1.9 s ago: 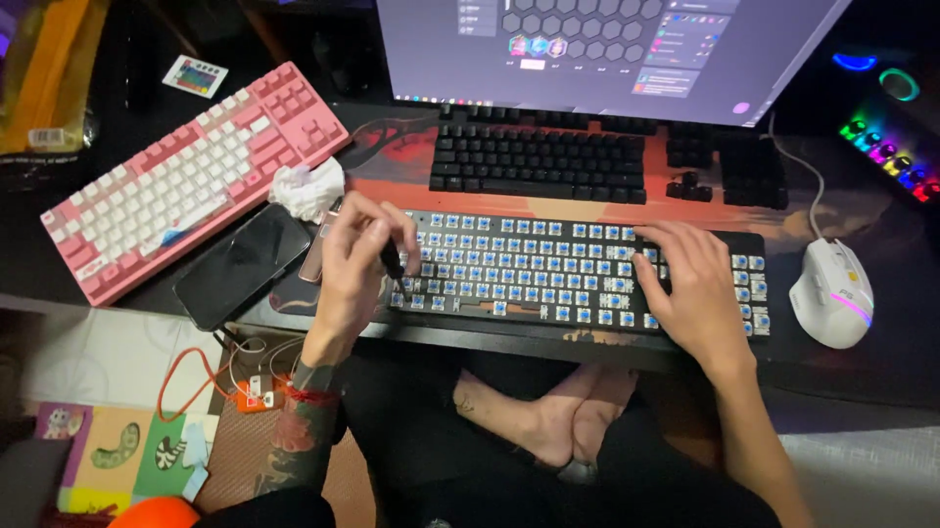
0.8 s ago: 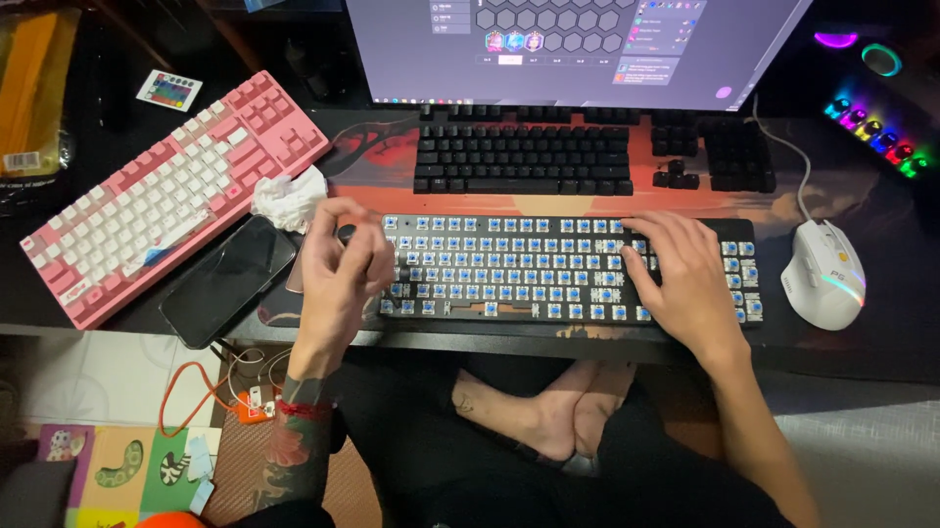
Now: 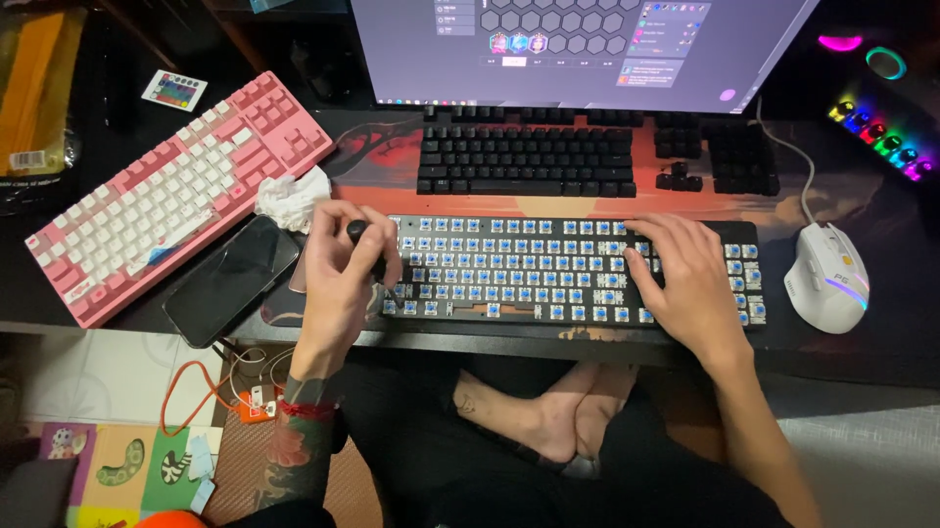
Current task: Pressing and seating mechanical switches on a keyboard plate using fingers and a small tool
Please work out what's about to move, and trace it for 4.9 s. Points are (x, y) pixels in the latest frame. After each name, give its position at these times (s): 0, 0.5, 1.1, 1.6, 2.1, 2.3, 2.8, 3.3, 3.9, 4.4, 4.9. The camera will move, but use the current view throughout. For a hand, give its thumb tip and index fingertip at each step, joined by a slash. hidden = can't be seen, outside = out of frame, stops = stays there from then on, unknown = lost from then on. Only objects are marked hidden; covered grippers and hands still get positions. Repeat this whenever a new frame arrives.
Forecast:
small black-handled tool: (369, 252) (373, 255) (368, 253) (366, 251) (363, 251) (373, 262) (365, 253) (361, 248) (366, 250) (372, 255) (431, 277)
left hand: (371, 222)/(362, 216) (373, 224)/(375, 212) (330, 215)/(390, 218) (338, 219)/(394, 240) (334, 218)/(383, 228) (368, 233)/(359, 233) (370, 234)/(363, 237) (345, 227)/(372, 237) (351, 232)/(378, 243) (353, 241)/(379, 231) (419, 281)/(441, 266)
right hand: (625, 250)/(627, 223) (625, 250)/(627, 222) (626, 250)/(628, 224) (677, 246)/(680, 220) (820, 261)/(852, 231) (821, 268)/(858, 231) (770, 508)/(699, 490) (714, 501)/(652, 468) (706, 482)/(655, 465) (677, 479)/(641, 456) (701, 399)/(674, 410)

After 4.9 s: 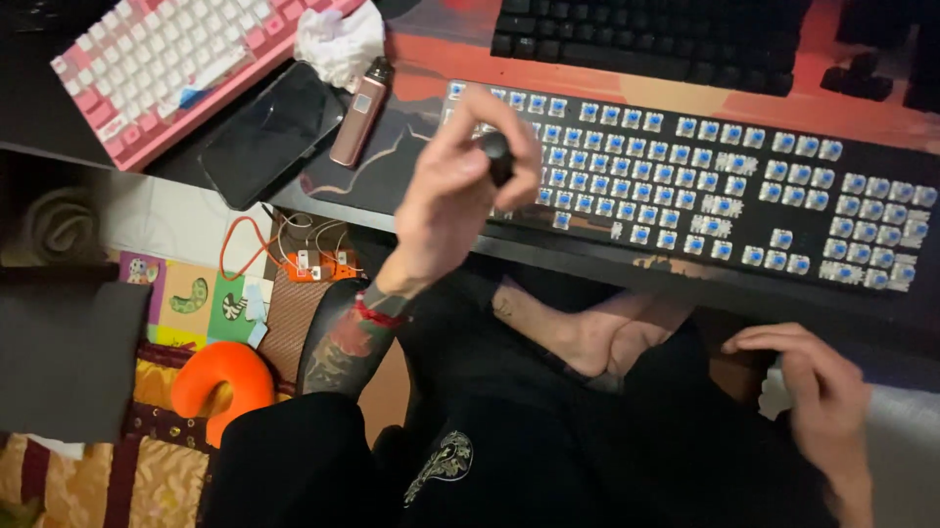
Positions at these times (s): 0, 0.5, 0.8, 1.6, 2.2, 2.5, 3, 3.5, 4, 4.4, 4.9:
small black-handled tool: (498, 160) (524, 150) (524, 147) (535, 163) (537, 184) (547, 193) (537, 159) (532, 165) stops
left hand: (481, 163)/(513, 146) (510, 144)/(541, 146) (508, 141)/(542, 151) (554, 170)/(547, 140) (555, 195)/(549, 169) (538, 163)/(567, 194) (516, 121)/(555, 134) (518, 125)/(548, 147) (527, 130)/(553, 147) (506, 112)/(562, 163) (506, 115)/(554, 172)
right hand: (783, 349)/(742, 352) (919, 368)/(894, 343) outside/(939, 326) outside outside outside outside outside outside outside outside

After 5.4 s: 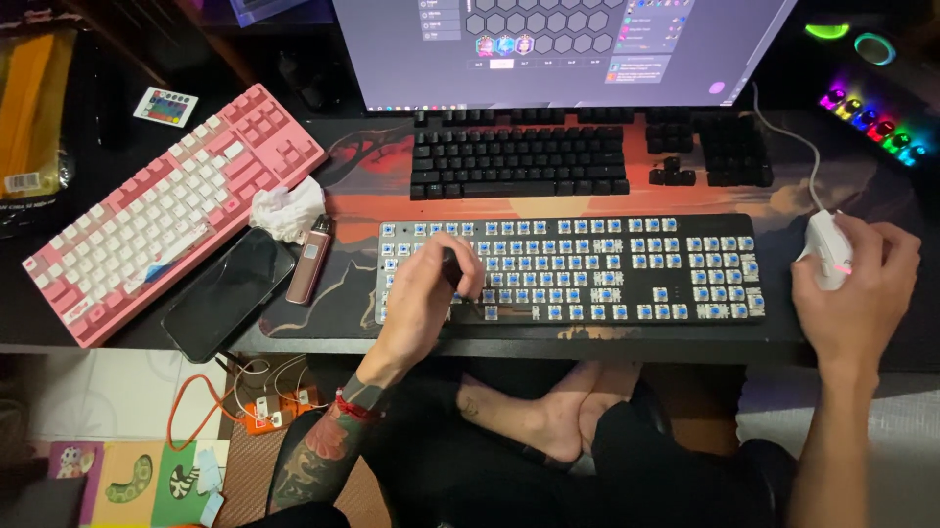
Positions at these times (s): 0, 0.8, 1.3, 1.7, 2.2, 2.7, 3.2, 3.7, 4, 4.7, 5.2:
left hand: (434, 241)/(467, 270) (444, 256)/(469, 268) (436, 252)/(469, 254) (456, 265)/(462, 252) (462, 262)/(475, 240) (459, 262)/(475, 247) (458, 260)/(465, 247) (441, 246)/(474, 275) (458, 259)/(466, 257) (443, 246)/(475, 258) (443, 244)/(474, 254)
right hand: (815, 259)/(839, 220) (817, 259)/(839, 220) (817, 256)/(840, 220) (822, 258)/(846, 219) (819, 258)/(842, 219) (809, 264)/(828, 220) (805, 264)/(825, 222) stops

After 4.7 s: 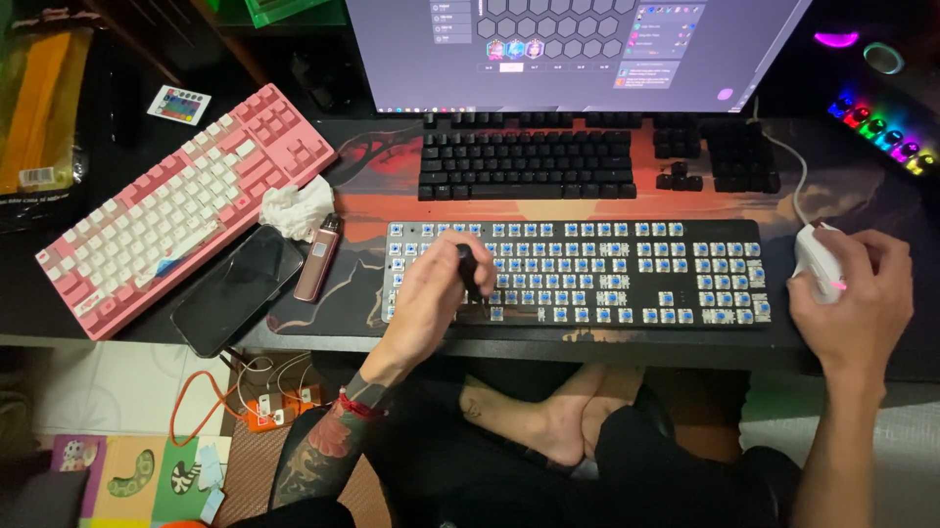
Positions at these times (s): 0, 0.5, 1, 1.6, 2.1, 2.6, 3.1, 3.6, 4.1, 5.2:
small black-handled tool: (468, 273) (470, 272) (475, 277) (450, 266) (454, 267) (449, 265) (450, 264) (442, 262) (445, 261) (458, 294)
left hand: (452, 247)/(483, 260) (452, 245)/(482, 256) (462, 254)/(481, 259) (463, 259)/(456, 246) (469, 268)/(463, 249) (463, 257)/(469, 251) (461, 259)/(468, 246) (458, 254)/(462, 247) (462, 250)/(458, 257) (467, 287)/(468, 284)

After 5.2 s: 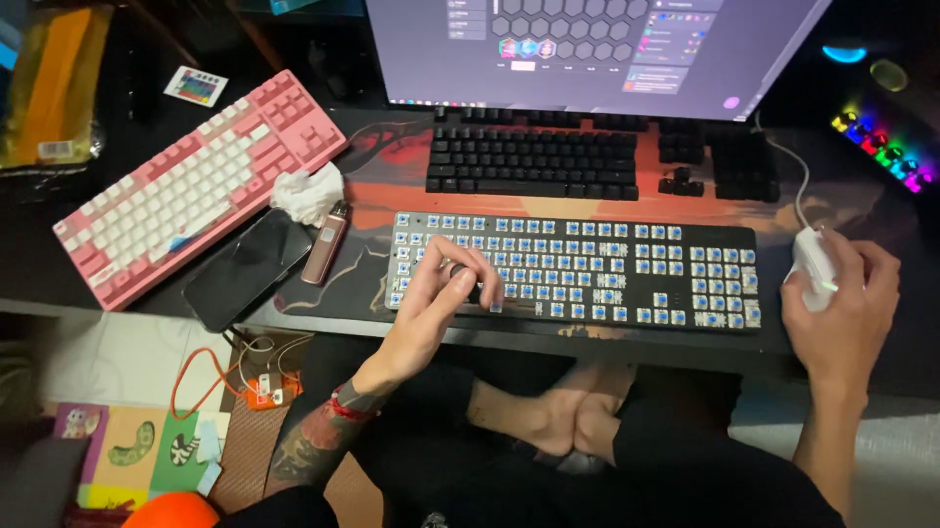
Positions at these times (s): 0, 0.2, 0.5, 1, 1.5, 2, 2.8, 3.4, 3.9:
small black-handled tool: (461, 282) (462, 302) (468, 298) (489, 265) (483, 256) (494, 257) stops
left hand: (470, 276)/(472, 273) (465, 295)/(495, 301) (477, 298)/(493, 306) (508, 257)/(519, 265) (473, 229)/(507, 246) (487, 227)/(533, 246) (496, 228)/(516, 233) (501, 233)/(514, 245) (488, 225)/(516, 251)
right hand: (801, 280)/(824, 235) (802, 279)/(816, 236) (799, 278)/(811, 235) (790, 287)/(810, 243) (791, 285)/(805, 246) (798, 277)/(815, 239) (799, 278)/(818, 241) (792, 286)/(808, 246) (793, 290)/(807, 252)

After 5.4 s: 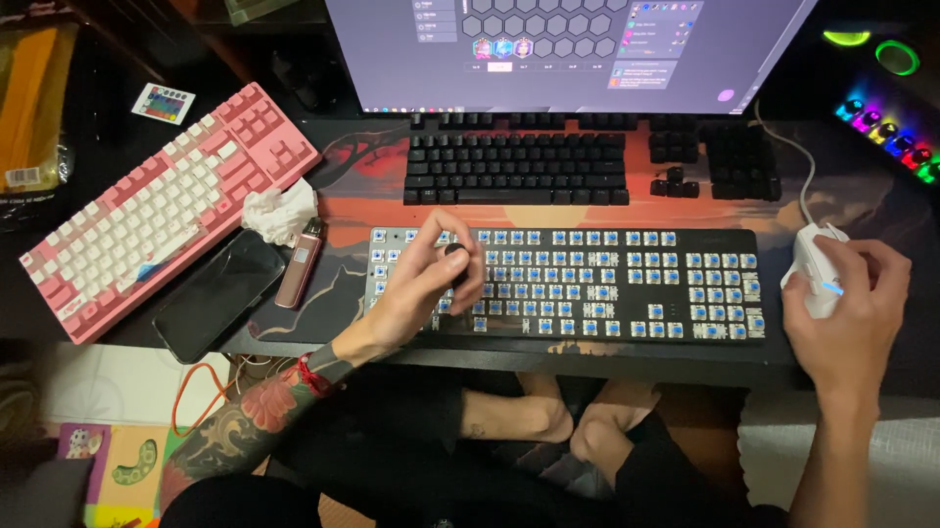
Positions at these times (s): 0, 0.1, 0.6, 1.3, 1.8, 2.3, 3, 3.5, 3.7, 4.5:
small black-handled tool: (457, 263) (458, 266) (459, 270) (487, 274) (522, 344) (611, 290) (641, 290) (596, 287) (591, 297) (616, 323)
left hand: (464, 256)/(467, 248) (450, 238)/(483, 253) (459, 254)/(480, 257) (495, 283)/(504, 275) (519, 367)/(540, 326) (476, 342)/(500, 208) (472, 336)/(492, 203) (466, 343)/(481, 212) (466, 345)/(483, 218) (580, 356)/(625, 314)
right hand: (804, 280)/(822, 244) (804, 279)/(822, 243) (806, 278)/(824, 241) (832, 272)/(848, 240) (509, 378)/(497, 335) (582, 312)/(575, 280) (610, 313)/(605, 276) (589, 323)/(593, 319) (577, 324)/(590, 314) (576, 324)/(580, 319)

